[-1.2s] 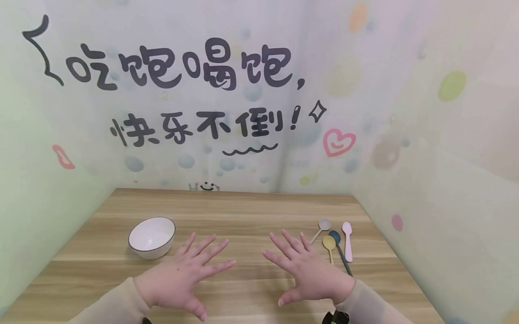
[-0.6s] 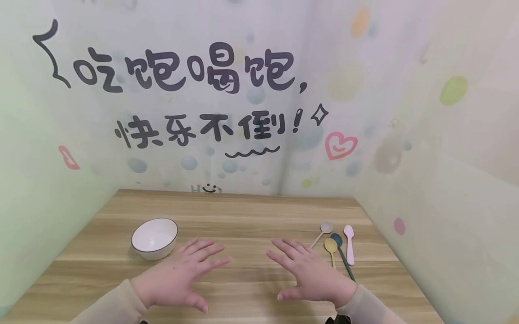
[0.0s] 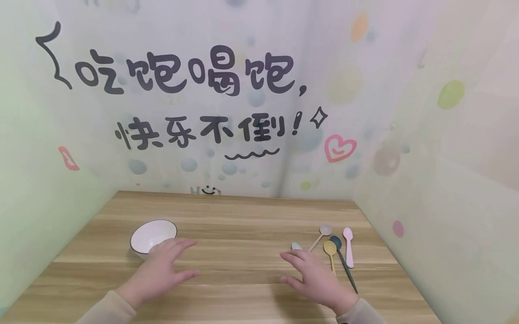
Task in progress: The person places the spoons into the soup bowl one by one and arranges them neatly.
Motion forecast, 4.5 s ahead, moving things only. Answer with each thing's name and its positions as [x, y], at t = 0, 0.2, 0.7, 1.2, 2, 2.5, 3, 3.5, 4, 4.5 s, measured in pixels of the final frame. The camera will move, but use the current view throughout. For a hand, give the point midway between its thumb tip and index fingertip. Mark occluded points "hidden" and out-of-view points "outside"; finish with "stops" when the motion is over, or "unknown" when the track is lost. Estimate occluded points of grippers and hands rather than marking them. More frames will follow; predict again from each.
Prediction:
white bowl with dark rim: [154, 239] [154, 239] [154, 239] [156, 239] [156, 239] [156, 239] [171, 241] [184, 244] [199, 249] [209, 253]
left hand: [197, 257] [184, 247] [165, 238] [158, 238] [150, 241] [152, 241] [166, 242] [179, 245] [194, 250] [204, 253]
right hand: [281, 266] [284, 265] [291, 264] [296, 262] [306, 259] [309, 261] [310, 262] [307, 263] stops

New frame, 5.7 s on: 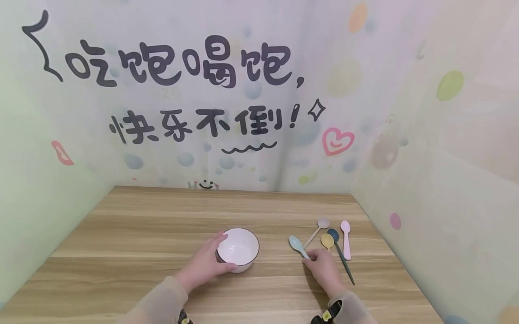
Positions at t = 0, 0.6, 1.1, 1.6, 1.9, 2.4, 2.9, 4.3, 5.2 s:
light blue spoon: [303, 252] [303, 252] [304, 250] [288, 235] [276, 233] [261, 235] [252, 240] [248, 240] [247, 241]
right hand: [304, 258] [302, 257] [303, 256] [291, 240] [280, 236] [265, 237] [258, 239] [251, 237] [250, 233]

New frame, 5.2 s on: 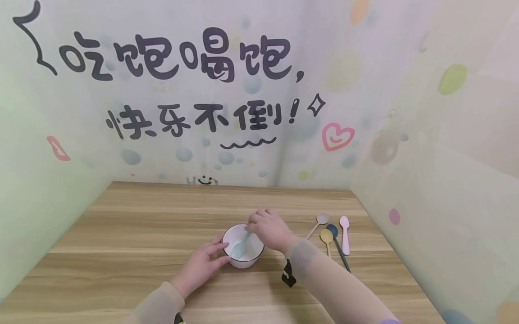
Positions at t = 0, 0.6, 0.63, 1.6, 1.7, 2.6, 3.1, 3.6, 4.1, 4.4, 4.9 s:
right hand: [249, 229] [257, 228] [258, 228] [284, 226] [286, 227] [315, 230] [323, 238] [326, 244] [326, 249] [325, 252] [321, 251]

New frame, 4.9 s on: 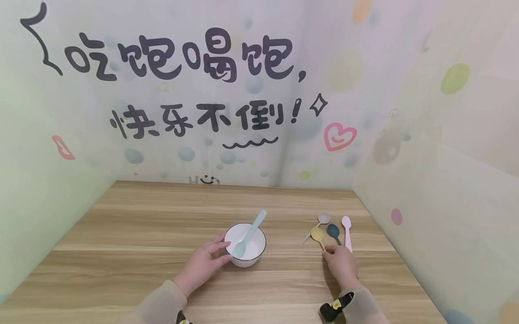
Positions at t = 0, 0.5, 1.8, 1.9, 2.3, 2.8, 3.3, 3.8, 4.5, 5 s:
yellow spoon: [325, 251] [320, 250] [320, 251] [319, 251] [319, 250] [319, 250] [316, 246] [307, 239] [288, 231] [280, 232]
right hand: [323, 250] [318, 249] [322, 257] [322, 257] [322, 257] [322, 257] [319, 253] [309, 244] [294, 237] [287, 236]

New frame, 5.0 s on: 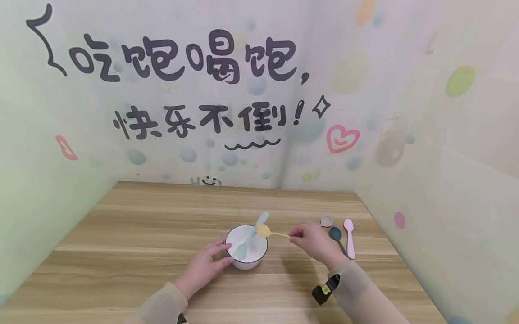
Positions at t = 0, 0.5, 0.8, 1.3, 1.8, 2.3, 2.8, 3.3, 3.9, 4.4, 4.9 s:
yellow spoon: [282, 235] [270, 239] [262, 240] [258, 240] [256, 240] stops
right hand: [288, 238] [277, 239] [271, 238] [268, 237] [264, 237] [263, 237] [260, 233] [261, 233] [277, 227] [298, 225] [316, 230]

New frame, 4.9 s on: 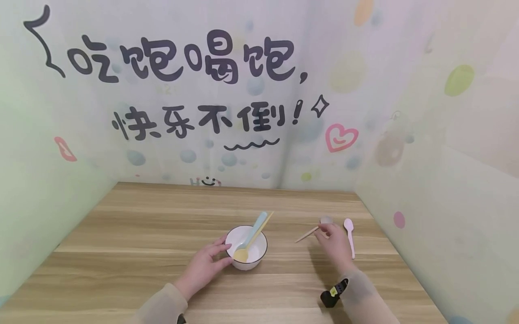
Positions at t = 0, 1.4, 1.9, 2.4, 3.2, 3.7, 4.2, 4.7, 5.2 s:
dark teal spoon: hidden [344, 249] [344, 250] [343, 250] [337, 251] [336, 251] [336, 251] [336, 247] [326, 238]
right hand: [316, 229] [342, 250] [341, 253] [341, 253] [336, 254] [336, 256] [337, 256] [337, 252] [327, 242]

